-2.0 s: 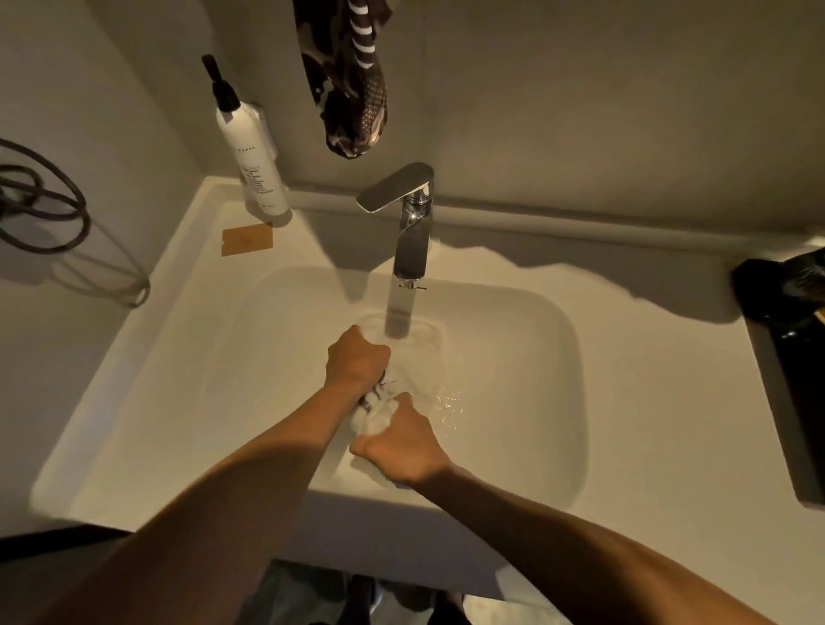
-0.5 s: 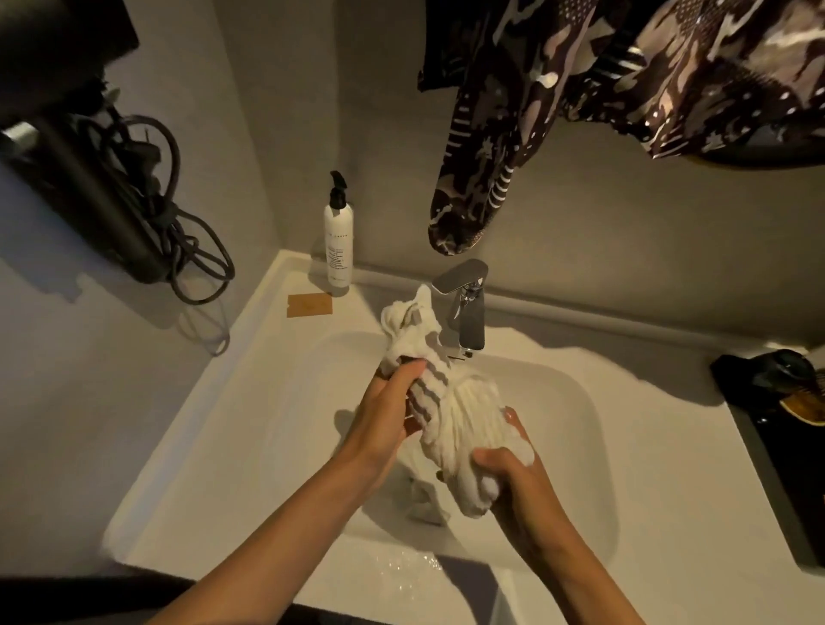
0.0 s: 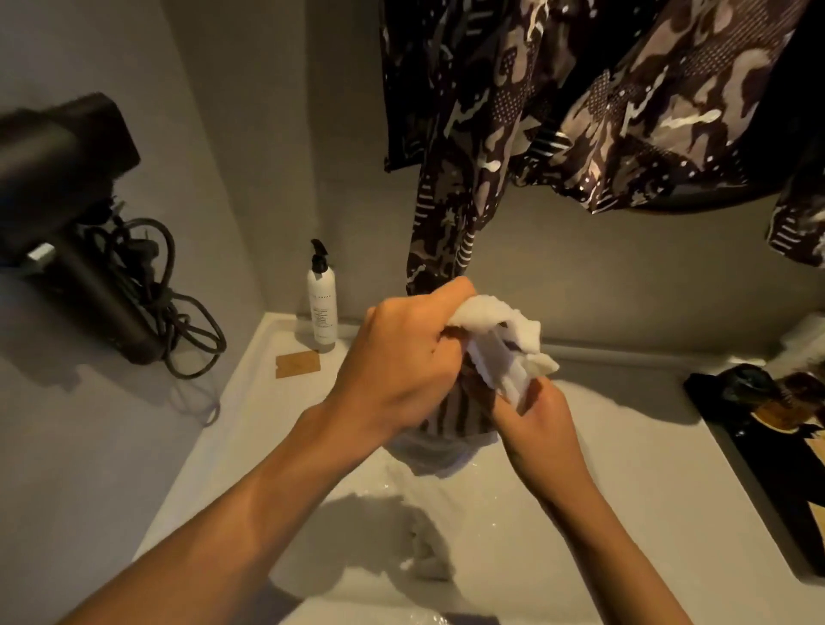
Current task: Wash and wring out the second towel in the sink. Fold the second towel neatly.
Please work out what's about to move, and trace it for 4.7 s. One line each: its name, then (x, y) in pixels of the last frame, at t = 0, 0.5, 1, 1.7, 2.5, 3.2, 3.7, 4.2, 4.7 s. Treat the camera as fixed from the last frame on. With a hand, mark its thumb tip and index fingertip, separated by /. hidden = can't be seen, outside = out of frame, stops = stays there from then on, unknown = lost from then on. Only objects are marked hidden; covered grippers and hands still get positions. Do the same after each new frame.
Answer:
large white towel with dark stripes: (470, 387) (486, 309) (477, 398) (472, 411) (559, 415) (675, 391) (724, 403) (577, 489) (669, 464)
left hand: (457, 319)/(472, 327) outside (579, 72)/(546, 154) (377, 278)/(401, 284) (420, 319)/(439, 319) (255, 70)/(298, 140) outside (385, 297)/(370, 293) (713, 245)/(718, 103)
right hand: (468, 388)/(481, 380) (589, 337)/(590, 354) (594, 235)/(548, 238) (678, 253)/(659, 238) outside/(797, 251) outside outside (799, 324)/(811, 343) outside/(733, 149)

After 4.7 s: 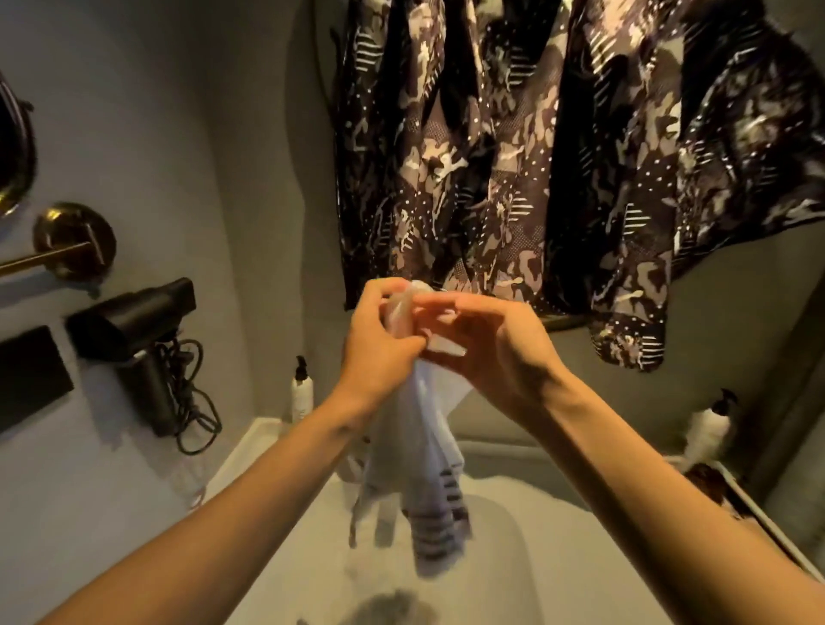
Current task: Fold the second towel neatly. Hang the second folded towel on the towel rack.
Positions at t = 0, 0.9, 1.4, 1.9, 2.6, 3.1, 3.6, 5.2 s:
large white towel with dark stripes: (415, 438) (447, 380) (515, 548) (622, 609) outside outside outside outside
left hand: (429, 343)/(419, 293) (364, 278)/(408, 294) (505, 483)/(508, 477) (566, 556)/(555, 513) outside outside outside outside
right hand: (449, 310)/(416, 309) (530, 208)/(500, 225) (550, 462)/(525, 475) (704, 518)/(619, 536) outside outside outside outside

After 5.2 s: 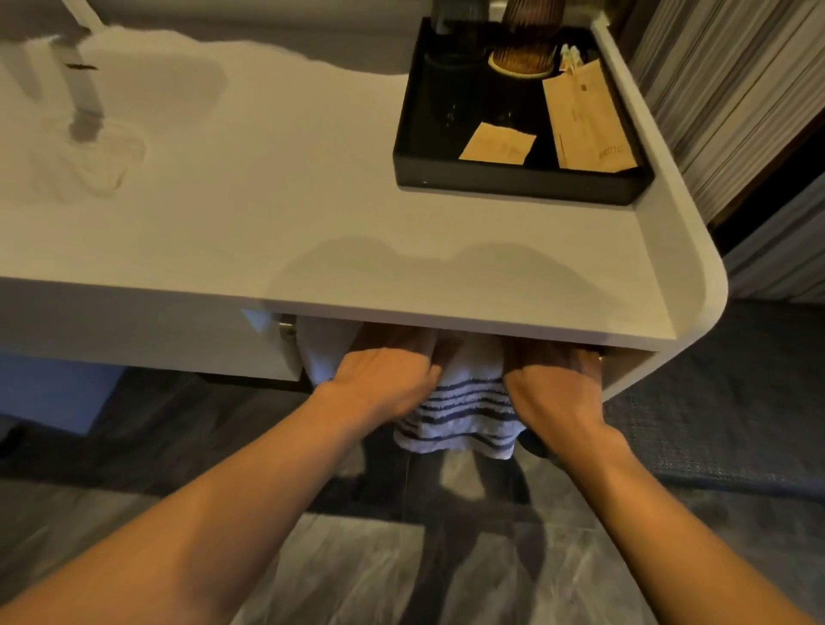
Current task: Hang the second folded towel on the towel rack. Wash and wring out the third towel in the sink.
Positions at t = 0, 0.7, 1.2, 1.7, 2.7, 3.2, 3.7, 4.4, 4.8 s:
small white striped towel: (46, 178) (46, 178) (46, 178) (46, 178) outside outside outside outside outside
left hand: (432, 363)/(413, 371) outside outside outside outside outside outside (7, 120)/outside (6, 140)/outside
right hand: (519, 380)/(520, 403) outside outside (23, 137)/(59, 139) outside outside outside outside outside

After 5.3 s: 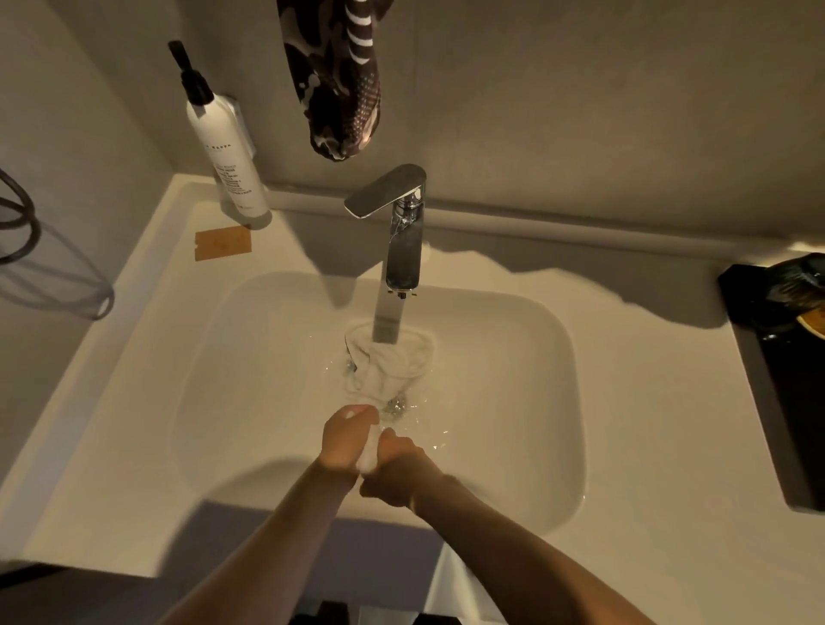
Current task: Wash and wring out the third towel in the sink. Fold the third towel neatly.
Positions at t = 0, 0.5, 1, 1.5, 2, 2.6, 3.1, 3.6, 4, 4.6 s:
small white striped towel: (370, 447) (375, 440) (417, 412) (459, 423) (403, 569) hidden hidden hidden outside outside
left hand: (373, 418)/(375, 414) (378, 413)/(377, 419) (408, 377)/(418, 390) (448, 381)/(441, 385) unknown
right hand: (352, 491)/(370, 448) (381, 452)/(382, 425) (372, 426)/(408, 401) (479, 427)/(441, 411) (551, 340)/(578, 264) unknown

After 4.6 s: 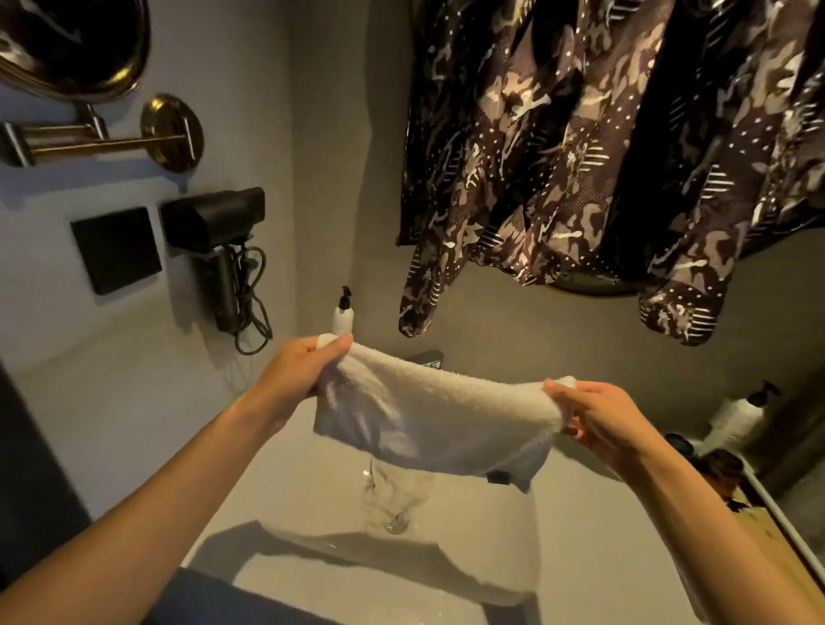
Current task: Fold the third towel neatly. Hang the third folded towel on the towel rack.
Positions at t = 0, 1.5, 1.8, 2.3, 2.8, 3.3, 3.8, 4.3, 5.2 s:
small white striped towel: (438, 419) (466, 391) (452, 378) (486, 402) outside outside outside outside outside
left hand: (353, 337)/(359, 359) (436, 329)/(449, 308) (470, 297)/(477, 287) (451, 306)/(417, 304) (536, 609)/(534, 616) outside outside outside outside
right hand: (541, 388)/(537, 401) (526, 331)/(504, 321) (470, 385)/(456, 390) (543, 351)/(523, 360) outside outside outside outside outside

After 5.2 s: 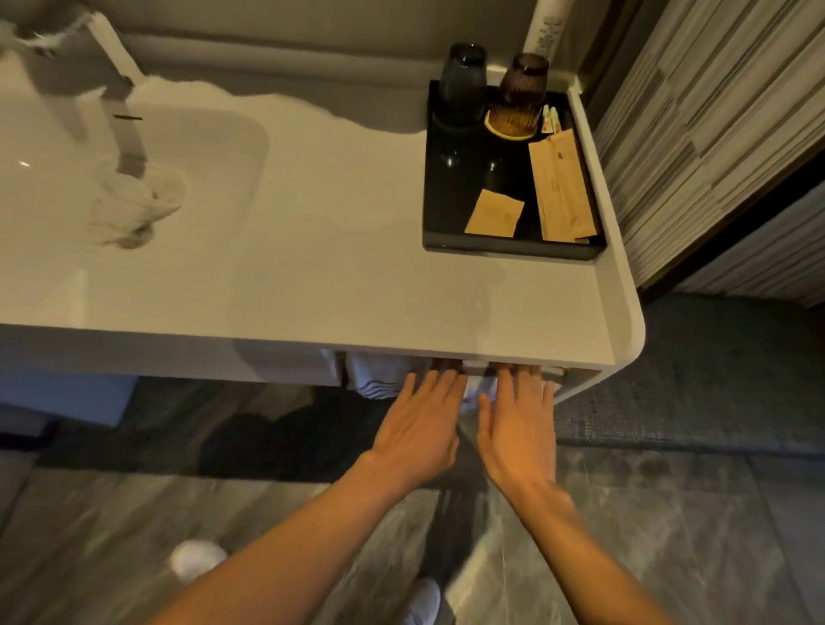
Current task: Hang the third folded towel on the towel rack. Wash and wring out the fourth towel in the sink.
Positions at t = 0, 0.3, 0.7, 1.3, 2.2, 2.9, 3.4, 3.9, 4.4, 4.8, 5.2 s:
small white striped towel: (135, 202) (135, 202) (135, 202) (131, 195) outside outside outside (38, 160) (7, 168) outside (18, 152)
left hand: (447, 427)/(459, 380) (264, 437)/(259, 445) outside outside outside outside outside (52, 113)/(20, 101) outside/(13, 107) outside (25, 113)/(3, 101)
right hand: (489, 402)/(500, 386) (270, 411)/(268, 408) outside (92, 206)/(130, 182) (15, 42)/(20, 96) outside outside outside outside outside outside

